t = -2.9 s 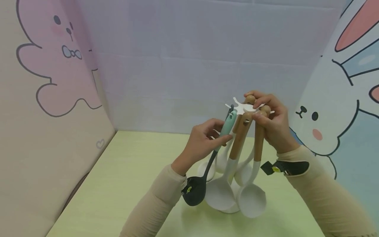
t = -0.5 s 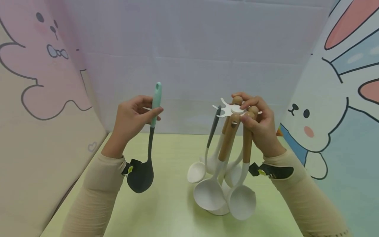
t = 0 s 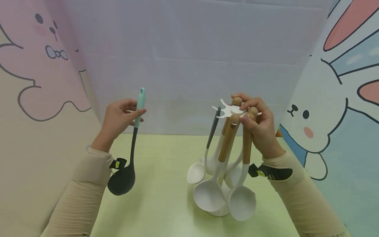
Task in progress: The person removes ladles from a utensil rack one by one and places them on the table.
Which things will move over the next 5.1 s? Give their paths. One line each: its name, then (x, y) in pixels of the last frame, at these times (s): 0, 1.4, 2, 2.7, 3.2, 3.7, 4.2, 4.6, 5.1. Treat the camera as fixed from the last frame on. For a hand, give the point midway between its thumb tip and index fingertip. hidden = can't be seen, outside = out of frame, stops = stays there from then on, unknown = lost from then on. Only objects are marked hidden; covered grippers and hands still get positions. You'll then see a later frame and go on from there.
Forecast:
black ladle with mint handle: (134, 140) (100, 171) (97, 182) (94, 192) (94, 194) (93, 196) stops
white ladle with wooden handle: (246, 167) (247, 167) (248, 168) (247, 167) (247, 167) (246, 168) (245, 169) (243, 170) (239, 171)
left hand: (143, 109) (114, 145) (109, 161) (104, 172) (103, 174) (102, 178) (101, 179) (100, 180) (98, 180)

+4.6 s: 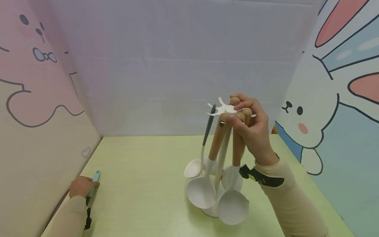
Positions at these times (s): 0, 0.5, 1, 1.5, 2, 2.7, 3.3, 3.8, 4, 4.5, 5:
left hand: (94, 183) (92, 183) (94, 186) (115, 152) (167, 136) (209, 146) (213, 151) stops
right hand: (233, 114) (230, 114) (229, 113) (229, 112) (239, 108) (241, 105) (239, 107) stops

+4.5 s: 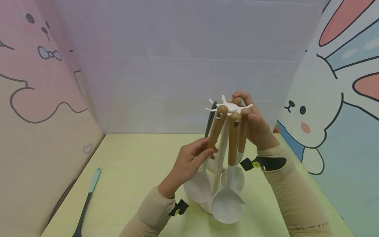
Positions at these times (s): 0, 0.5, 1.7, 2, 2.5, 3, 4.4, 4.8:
white ladle with wooden handle: (208, 155) (207, 156) (193, 159) (186, 157) (174, 154) (161, 155) (133, 170) (128, 176)
left hand: (214, 147) (213, 147) (199, 150) (192, 148) (179, 146) (166, 145) (139, 152) (135, 159)

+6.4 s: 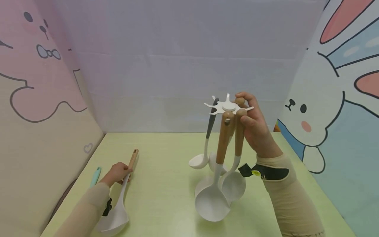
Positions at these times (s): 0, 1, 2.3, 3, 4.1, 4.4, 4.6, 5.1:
white ladle with wooden handle: (123, 191) (119, 195) hidden (118, 198) stops
white ladle with wooden handle: (219, 167) (217, 165) (211, 163) (210, 163) (211, 163) (211, 163) (211, 162) (210, 160)
right hand: (237, 105) (238, 106) (237, 106) (237, 107) (247, 103) stops

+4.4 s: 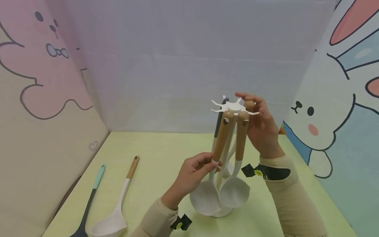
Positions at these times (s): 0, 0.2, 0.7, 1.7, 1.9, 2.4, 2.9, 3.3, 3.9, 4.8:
white ladle with wooden handle: (214, 164) (214, 163) (214, 161) (207, 163) (202, 163) (181, 158) (170, 156) (161, 159) (154, 169) (154, 186)
left hand: (218, 161) (217, 160) (217, 158) (211, 161) (206, 162) (185, 152) (173, 146) (163, 148) (156, 156) (157, 173)

